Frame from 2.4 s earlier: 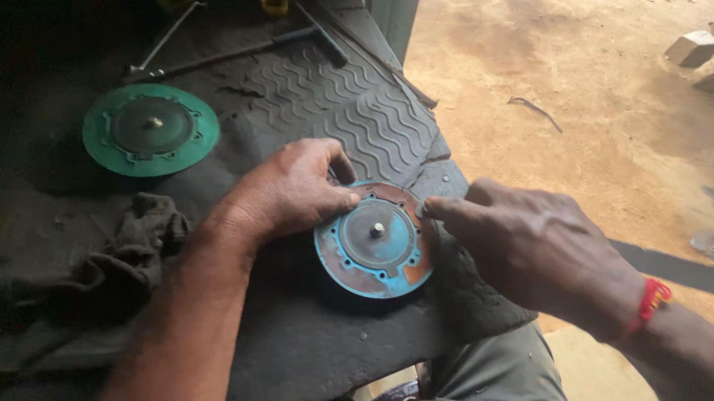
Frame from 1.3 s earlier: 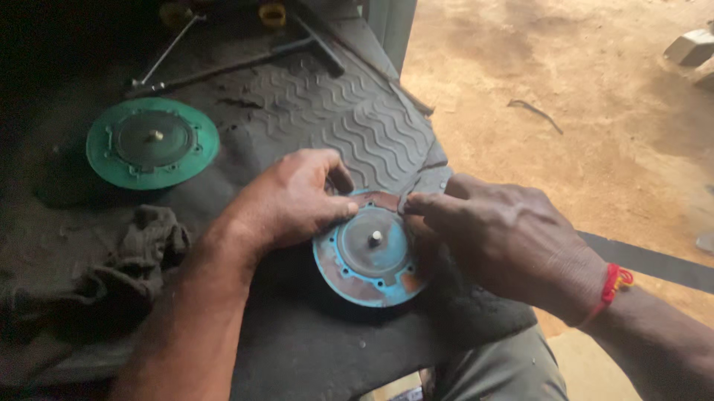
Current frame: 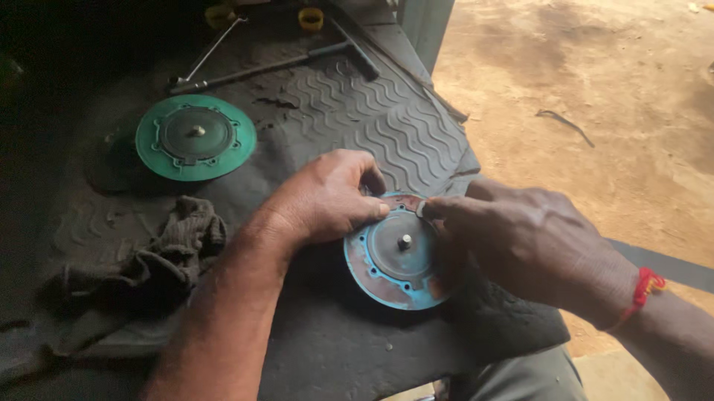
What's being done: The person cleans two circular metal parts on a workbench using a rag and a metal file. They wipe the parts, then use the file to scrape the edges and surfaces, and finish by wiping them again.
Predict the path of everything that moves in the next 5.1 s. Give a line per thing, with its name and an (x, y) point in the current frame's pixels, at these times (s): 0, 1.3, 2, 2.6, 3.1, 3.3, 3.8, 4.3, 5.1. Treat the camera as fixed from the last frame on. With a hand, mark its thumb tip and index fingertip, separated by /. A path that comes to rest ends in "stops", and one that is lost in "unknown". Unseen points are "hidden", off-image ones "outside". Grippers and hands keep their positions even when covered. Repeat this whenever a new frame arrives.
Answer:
long flat metal file blade: (630, 256) (631, 249) (605, 227) (603, 221) (597, 216) (578, 215) (593, 214) (605, 219) (635, 261)
left hand: (377, 207)/(371, 189) (370, 217)/(373, 183) (371, 216)/(381, 188) (374, 217)/(383, 191) (373, 212)/(374, 193) (377, 213)/(386, 192) (374, 215)/(380, 190) (374, 215)/(382, 192) (373, 206)/(376, 182)
right hand: (459, 230)/(416, 202) (466, 238)/(440, 206) (432, 223)/(406, 201) (437, 237)/(398, 201) (447, 246)/(396, 204) (446, 245)/(395, 203) (433, 233)/(395, 195) (426, 221)/(399, 199) (443, 205)/(430, 179)

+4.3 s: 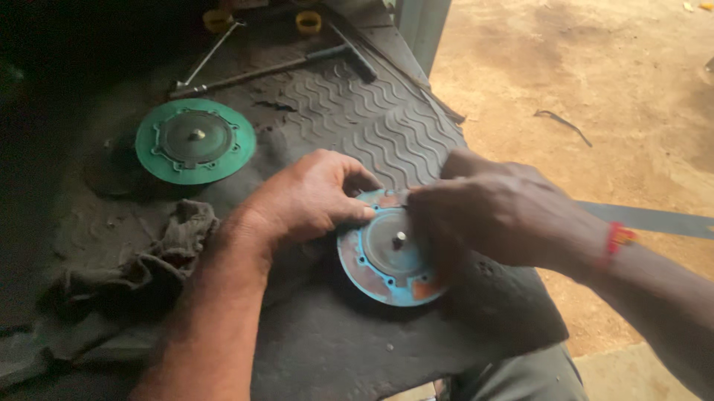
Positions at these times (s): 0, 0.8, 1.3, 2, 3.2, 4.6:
rusty blue metal disc: (398, 245) (400, 242) (397, 237) (390, 233) (388, 236) (382, 230)
long flat metal file blade: (602, 214) (634, 256) (646, 273) (648, 271) (645, 273) (650, 282)
left hand: (371, 214)/(379, 190) (370, 205)/(373, 181) (378, 209)/(374, 174) (378, 207)/(366, 174) (377, 205)/(367, 177) (382, 201)/(364, 178)
right hand: (422, 219)/(396, 197) (440, 203)/(426, 177) (473, 212)/(457, 189) (467, 237)/(437, 228) (464, 248)/(442, 237) (456, 244)/(431, 220)

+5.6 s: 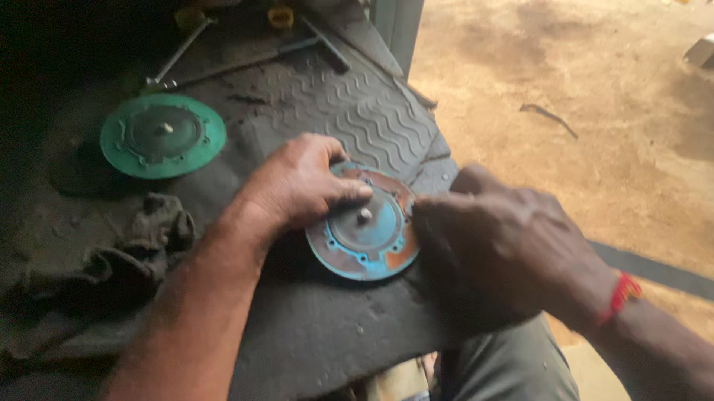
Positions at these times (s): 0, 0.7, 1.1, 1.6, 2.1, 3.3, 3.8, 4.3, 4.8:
rusty blue metal disc: (365, 222) (360, 214) (356, 208) (358, 210) (359, 211) (351, 209) (353, 210) (361, 214) (357, 208)
long flat metal file blade: (614, 260) (626, 275) (620, 261) (631, 279) (628, 283) (613, 270) (608, 259) (612, 255) (596, 243)
right hand: (430, 218)/(405, 205) (441, 252)/(418, 220) (433, 257)/(410, 223) (436, 273)/(404, 231) (442, 269)/(411, 227) (440, 249)/(415, 215) (438, 235)/(423, 217) (435, 225)/(414, 206) (425, 208)/(403, 190)

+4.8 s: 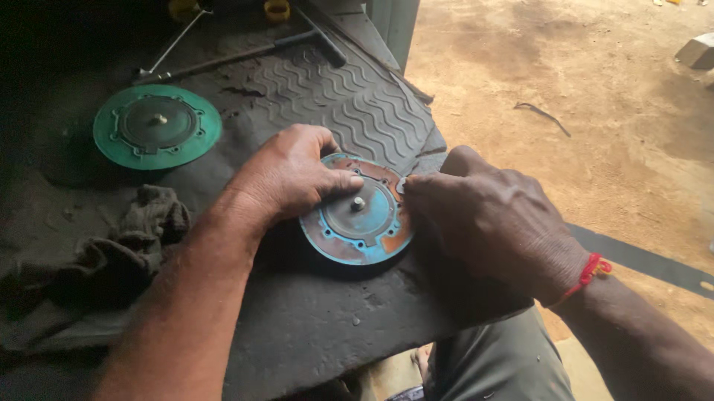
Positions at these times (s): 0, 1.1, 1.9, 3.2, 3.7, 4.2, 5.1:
long flat metal file blade: (594, 243) (542, 204) (539, 203) (553, 216) (550, 207) (547, 211) (611, 248)
left hand: (354, 184)/(333, 166) (347, 171)/(333, 156) (347, 175)/(328, 163) (354, 173)/(330, 152) (351, 174)/(328, 157) (353, 174)/(331, 154) (355, 179)/(326, 162)
right hand: (424, 208)/(402, 190) (397, 188)/(381, 165) (397, 189)/(381, 166) (406, 191)/(389, 168) (404, 185)/(386, 164) (403, 184)/(387, 167) (450, 227)/(426, 210)

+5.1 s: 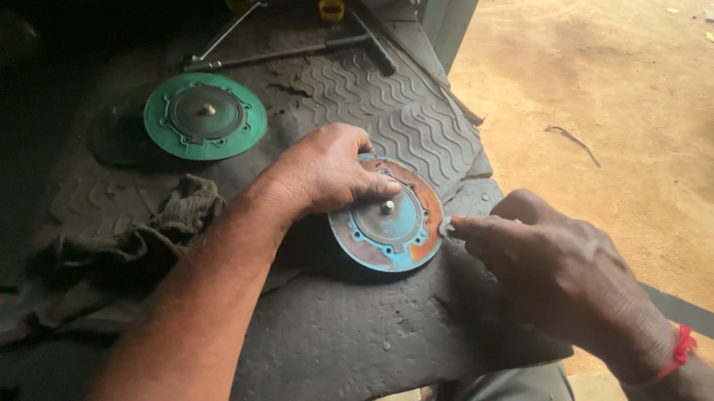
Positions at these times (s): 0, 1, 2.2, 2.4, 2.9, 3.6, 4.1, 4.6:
rusty blue metal disc: (386, 214) (384, 212) (381, 211) (382, 224) (374, 226) stops
long flat metal file blade: (663, 304) (663, 319) (654, 318) (662, 314) (645, 289) (644, 307) (627, 275) (623, 263)
left hand: (391, 191)/(362, 169) (390, 189)/(365, 158) (385, 189)/(358, 165) (381, 206)/(358, 171) (382, 212)/(357, 178) (386, 215)/(359, 177) (382, 214)/(356, 184) (388, 212)/(360, 181)
right hand: (485, 254)/(462, 233) (473, 262)/(447, 237) (471, 273)/(438, 236) (478, 260)/(454, 233) (473, 246)/(443, 221) (460, 246)/(437, 222) (462, 228)/(436, 233) (464, 225)/(431, 217)

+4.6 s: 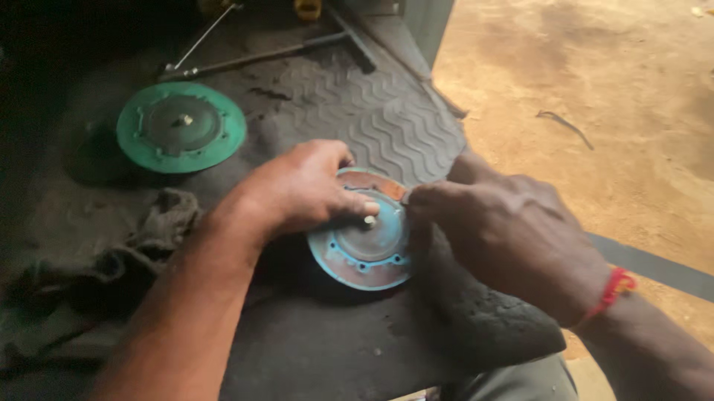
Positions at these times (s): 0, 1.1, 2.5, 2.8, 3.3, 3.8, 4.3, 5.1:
long flat metal file blade: (614, 252) (601, 252) (639, 265) (648, 297) (656, 303) (646, 301) (644, 300) (640, 301)
left hand: (376, 211)/(348, 181) (379, 213)/(352, 179) (371, 214)/(348, 180) (373, 200)/(349, 172) (372, 209)/(349, 163) (371, 206)/(348, 170) stops
right hand: (454, 220)/(420, 214) (422, 225)/(393, 199) (460, 228)/(445, 203) (475, 287)/(444, 243) (458, 261)/(430, 235) (455, 269)/(427, 234) stops

